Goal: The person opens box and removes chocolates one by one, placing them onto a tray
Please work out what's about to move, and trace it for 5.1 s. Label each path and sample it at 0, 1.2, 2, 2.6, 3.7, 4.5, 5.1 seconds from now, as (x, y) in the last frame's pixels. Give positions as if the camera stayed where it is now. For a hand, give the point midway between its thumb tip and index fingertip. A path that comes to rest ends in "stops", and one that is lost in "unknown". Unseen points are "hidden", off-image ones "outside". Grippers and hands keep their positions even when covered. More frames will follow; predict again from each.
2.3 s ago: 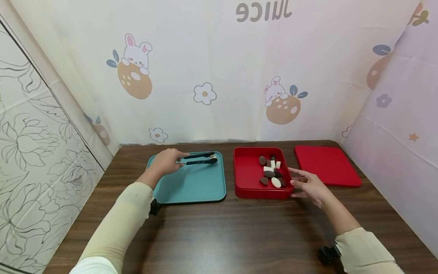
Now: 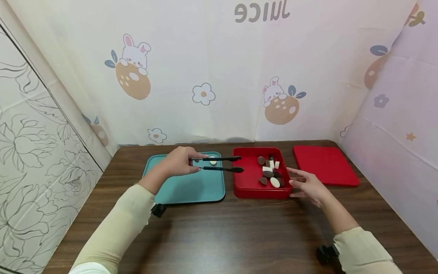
black tongs: (218, 164) (243, 173) (247, 173) (249, 174) (240, 168) (224, 164) (209, 167)
dark heart-shaped chocolate: (263, 181) (263, 181) (263, 181) (264, 181) (258, 172) (244, 165) (229, 167)
left hand: (210, 164) (235, 169) (243, 171) (244, 172) (234, 166) (217, 164) (202, 168)

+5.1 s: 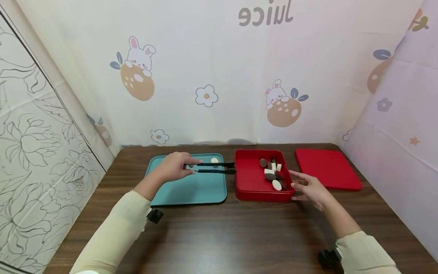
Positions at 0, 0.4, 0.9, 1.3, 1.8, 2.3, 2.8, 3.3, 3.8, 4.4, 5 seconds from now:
black tongs: (211, 168) (203, 170) (198, 171) (199, 172) (199, 171) (206, 170) (214, 170) (220, 168) (228, 170) (241, 175) (250, 179)
dark heart-shaped chocolate: (231, 168) (222, 169) (215, 171) (215, 172) (216, 173) (216, 173) (216, 173) (216, 173) (216, 173) hidden hidden
left hand: (205, 169) (197, 171) (192, 173) (194, 173) (194, 172) (201, 172) (209, 171) (213, 169) (221, 170) (235, 173) (245, 177)

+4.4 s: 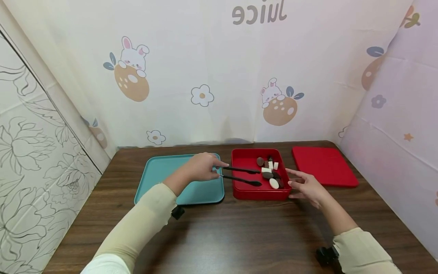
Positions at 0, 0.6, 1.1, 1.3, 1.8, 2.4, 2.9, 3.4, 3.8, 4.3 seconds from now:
black tongs: (238, 174) (247, 178) (252, 177) (252, 177) (257, 177) (262, 179) (261, 179) (258, 173) (250, 170) (241, 167)
oval white chocolate: (274, 183) (274, 183) (274, 183) (274, 183) (277, 184) (277, 183) (276, 182) (276, 176) (270, 171) (260, 166)
left hand: (231, 173) (242, 176) (248, 176) (248, 176) (251, 176) (257, 177) (256, 175) (250, 173) (243, 170) (232, 169)

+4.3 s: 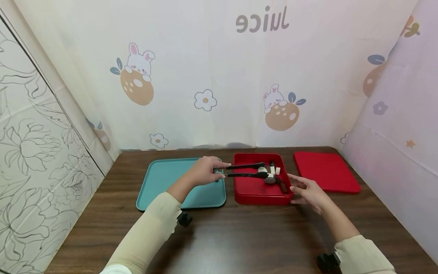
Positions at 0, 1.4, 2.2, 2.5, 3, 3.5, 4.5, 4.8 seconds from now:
black tongs: (243, 170) (203, 182) (195, 191) (195, 194) (196, 193) (202, 191) (234, 183) (243, 181)
oval white chocolate: (262, 170) (222, 180) (215, 188) (215, 193) (217, 196) stops
left hand: (235, 172) (194, 185) (187, 194) (188, 196) (188, 196) (194, 194) (226, 184) (236, 182)

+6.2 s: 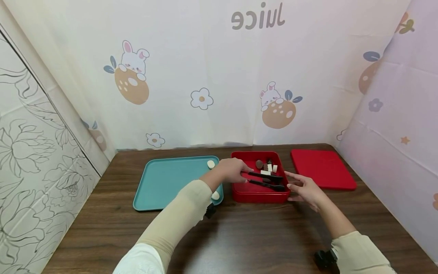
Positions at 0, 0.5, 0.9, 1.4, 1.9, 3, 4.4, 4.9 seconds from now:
black tongs: (263, 180) (264, 180) (263, 179) (260, 174) (253, 173) (226, 170) (184, 165) (178, 167)
rectangular brown chocolate: (281, 184) (281, 184) (281, 182) (281, 176) (274, 173) (249, 167) (203, 154) (194, 156)
left hand: (257, 178) (258, 179) (257, 177) (253, 174) (245, 173) (218, 173) (179, 173) (173, 175)

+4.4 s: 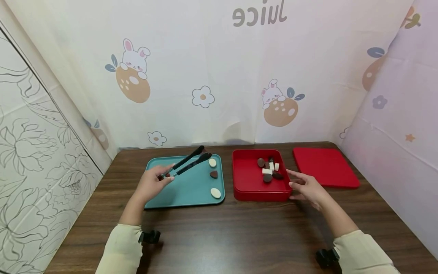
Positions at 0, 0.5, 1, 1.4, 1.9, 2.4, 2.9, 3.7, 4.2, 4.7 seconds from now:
black tongs: (185, 164) (179, 165) (178, 170) (179, 171) (178, 170) (187, 171) (197, 172) (221, 175) (236, 179) (244, 177)
rectangular brown chocolate: (204, 152) (196, 154) (193, 161) (194, 164) stops
left hand: (181, 172) (174, 173) (173, 177) (174, 179) (174, 178) (183, 179) (193, 179) (216, 181) (229, 182) (237, 179)

